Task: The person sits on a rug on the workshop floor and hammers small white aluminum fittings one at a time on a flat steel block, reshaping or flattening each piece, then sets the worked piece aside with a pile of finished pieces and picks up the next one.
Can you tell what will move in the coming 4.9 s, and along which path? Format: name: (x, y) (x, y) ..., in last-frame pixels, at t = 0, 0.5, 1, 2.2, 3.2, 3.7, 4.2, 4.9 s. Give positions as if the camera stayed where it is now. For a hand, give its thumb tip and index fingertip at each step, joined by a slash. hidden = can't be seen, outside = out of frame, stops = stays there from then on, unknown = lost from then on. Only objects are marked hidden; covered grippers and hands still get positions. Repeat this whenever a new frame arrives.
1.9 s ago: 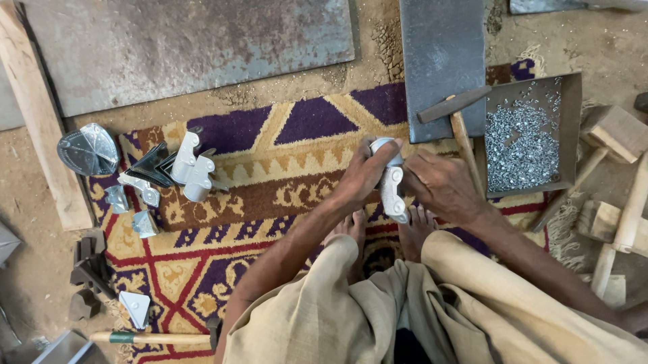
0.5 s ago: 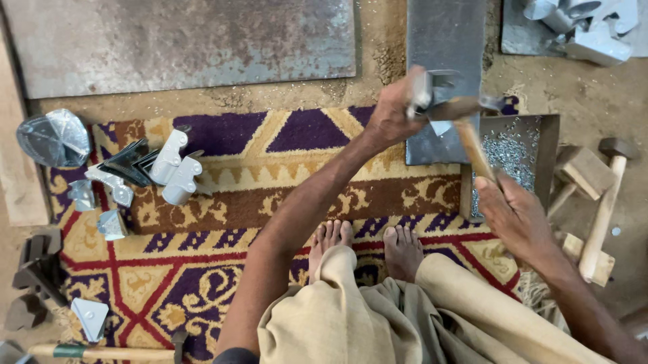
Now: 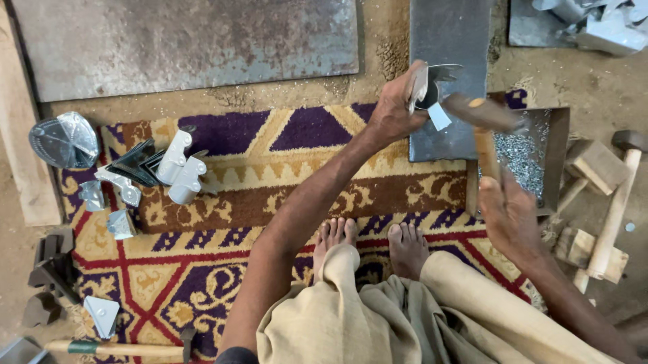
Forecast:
wooden-handled cross-peen hammer: (486, 152) (489, 135) (442, 146) (489, 147) (489, 147) (489, 147) (489, 147) (494, 154)
white aluminum fitting: (431, 94) (423, 86) (395, 117) (398, 142) (398, 119) (408, 119) (402, 129) (403, 123)
left hand: (442, 100)/(441, 73) (437, 89)/(422, 65) (404, 129)/(394, 98) (405, 141)/(403, 127) (410, 125)/(411, 111) (417, 128)/(418, 116) (411, 138)/(409, 129) (409, 130)/(407, 121)
right hand: (488, 178)/(482, 170) (486, 172)/(477, 192) (448, 175)/(448, 185) (506, 193)/(508, 191) (433, 126)/(447, 96) (439, 126)/(454, 97) (447, 152)/(480, 118) (489, 185)/(482, 194)

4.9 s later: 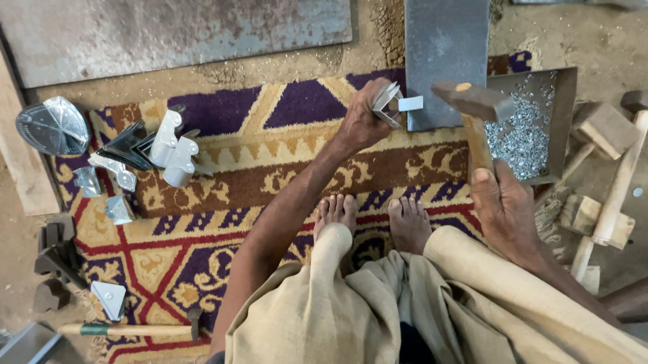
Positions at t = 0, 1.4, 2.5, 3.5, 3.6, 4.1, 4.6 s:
wooden-handled cross-peen hammer: (478, 142) (456, 130) (511, 120) (494, 137) (469, 138) (462, 126) (466, 128)
white aluminum fitting: (391, 104) (391, 103) (419, 75) (410, 78) (409, 76) (372, 87) (244, 143)
left hand: (397, 111)/(394, 102) (395, 111)/(392, 105) (418, 106)/(406, 51) (403, 51)/(406, 60) (403, 52)/(404, 59) (360, 44)/(383, 56) (260, 149)/(225, 129)
right hand: (478, 173)/(471, 182) (465, 164)/(464, 174) (497, 167)/(485, 181) (497, 178)/(492, 183) (491, 181)/(486, 187) (467, 146)/(448, 169) outside/(643, 82)

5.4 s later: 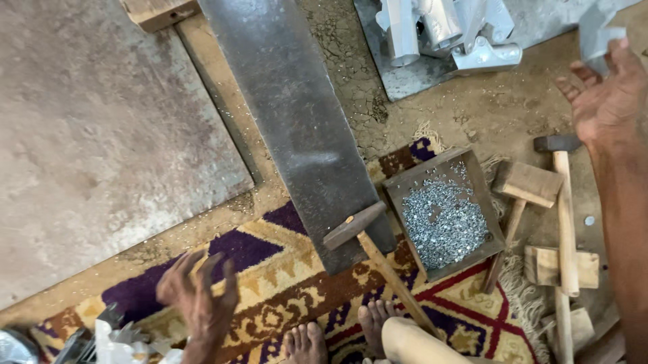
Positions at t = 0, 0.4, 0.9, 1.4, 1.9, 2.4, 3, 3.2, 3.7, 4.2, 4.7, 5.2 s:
white aluminum fitting: (186, 342) (187, 358) stops
white aluminum fitting: (599, 36) (281, 181) (255, 263) (266, 285) (272, 306) (283, 321) outside outside (332, 354) (363, 359) (362, 346) (357, 347)
left hand: (231, 265)/(216, 257) (240, 241)/(256, 206) (269, 293)/(251, 272) (253, 304)/(253, 272) (251, 290)/(279, 280) (299, 349)/(265, 273) outside/(323, 310) outside/(330, 339) (325, 342)/(335, 304) (351, 353)/(366, 310) outside/(359, 316) (371, 363)/(355, 311)
right hand: (618, 43)/(602, 44) (478, 226)/(468, 203) (434, 218)/(430, 212) (371, 264)/(377, 241) (338, 273)/(338, 249) (334, 292)/(341, 260) (343, 322)/(347, 324) (352, 341)/(352, 337) (352, 332)/(353, 326) (392, 273)/(371, 291) (412, 266)/(375, 281) (412, 280)/(376, 287)

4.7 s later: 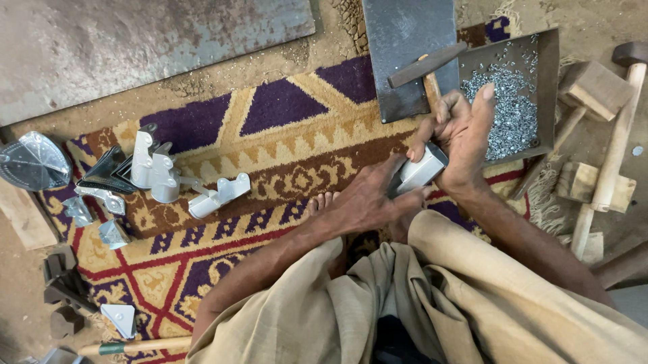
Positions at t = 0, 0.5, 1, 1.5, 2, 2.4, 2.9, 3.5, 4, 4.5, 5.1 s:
wooden-handled cross-peen hammer: (436, 103) (436, 103) (436, 103) (436, 103) (437, 118) (450, 136) (424, 152) (426, 151) (446, 153) (473, 117) (519, 165)
white aluminum fitting: (420, 170) (416, 168) (413, 171) (365, 144) (371, 134) (373, 131) (376, 127) stops
left hand: (427, 196)/(411, 162) (424, 190)/(409, 153) (420, 190)/(406, 152) (372, 156)/(363, 131) (380, 145)/(369, 119) (378, 142)/(371, 118) (380, 143)/(374, 116) (383, 143)/(377, 113) (383, 144)/(369, 112) stops
right hand: (498, 90)/(443, 119) (497, 101)/(444, 123) (490, 100)/(440, 122) (446, 133)/(470, 122) (429, 146)/(450, 134) (451, 165)/(451, 177) (447, 179)/(448, 176) (447, 176)/(461, 177) (452, 175)/(458, 161) (472, 167)/(460, 161) (485, 188)/(485, 181)

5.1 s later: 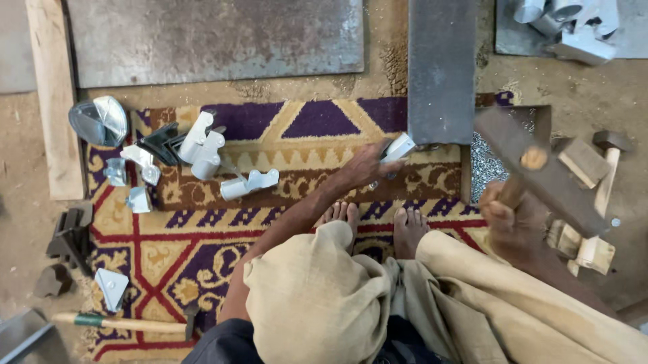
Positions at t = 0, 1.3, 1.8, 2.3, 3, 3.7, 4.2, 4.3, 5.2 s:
wooden-handled cross-peen hammer: (519, 182) (448, 162) (458, 143) (458, 143) (458, 143) (460, 149) (482, 124) (504, 121) (471, 129)
white aluminum fitting: (397, 150) (395, 149) (363, 136) (397, 138) (392, 173) (436, 80) stops
left hand: (403, 164)/(394, 143) (400, 165)/(392, 139) (371, 117)/(371, 114) (421, 146)/(406, 118) (399, 138)/(402, 149) (449, 91)/(441, 70) (446, 94)/(444, 67) (448, 91)/(443, 70) (439, 92)/(438, 64)
right hand: (490, 200)/(489, 201) (448, 195)/(443, 216) (453, 156)/(465, 151) (412, 159)/(412, 145) (411, 164)/(410, 166) (462, 171)/(460, 180) (488, 169)/(488, 189) (500, 164)/(490, 184) (475, 166)/(466, 176)

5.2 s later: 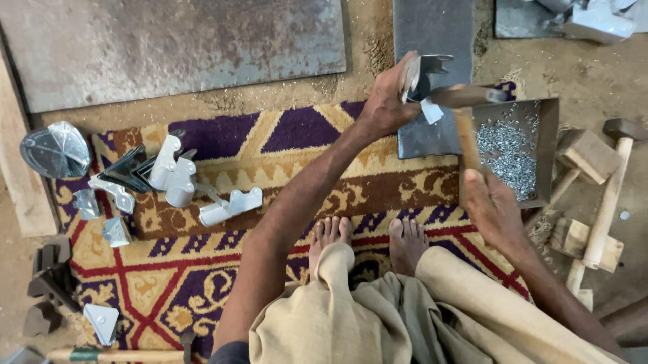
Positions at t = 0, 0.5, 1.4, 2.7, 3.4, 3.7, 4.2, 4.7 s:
wooden-handled cross-peen hammer: (467, 136) (458, 146) (470, 128) (457, 152) stops
white aluminum fitting: (425, 84) (424, 82) (382, 102) (381, 138) (369, 129) (372, 132) (371, 127) (379, 132)
left hand: (430, 96)/(427, 64) (436, 94)/(433, 66) (390, 114)/(381, 86) (391, 136)/(390, 124) (387, 133)/(382, 120) (385, 138)/(383, 124) (385, 130)/(383, 121) (391, 139)/(391, 131)
right hand: (473, 179)/(464, 189) (469, 184)/(462, 188) (474, 174)/(464, 180) (494, 193)/(498, 192) (451, 146)/(492, 112) (403, 144)/(434, 105) (417, 146)/(437, 113) (412, 142)/(440, 103)

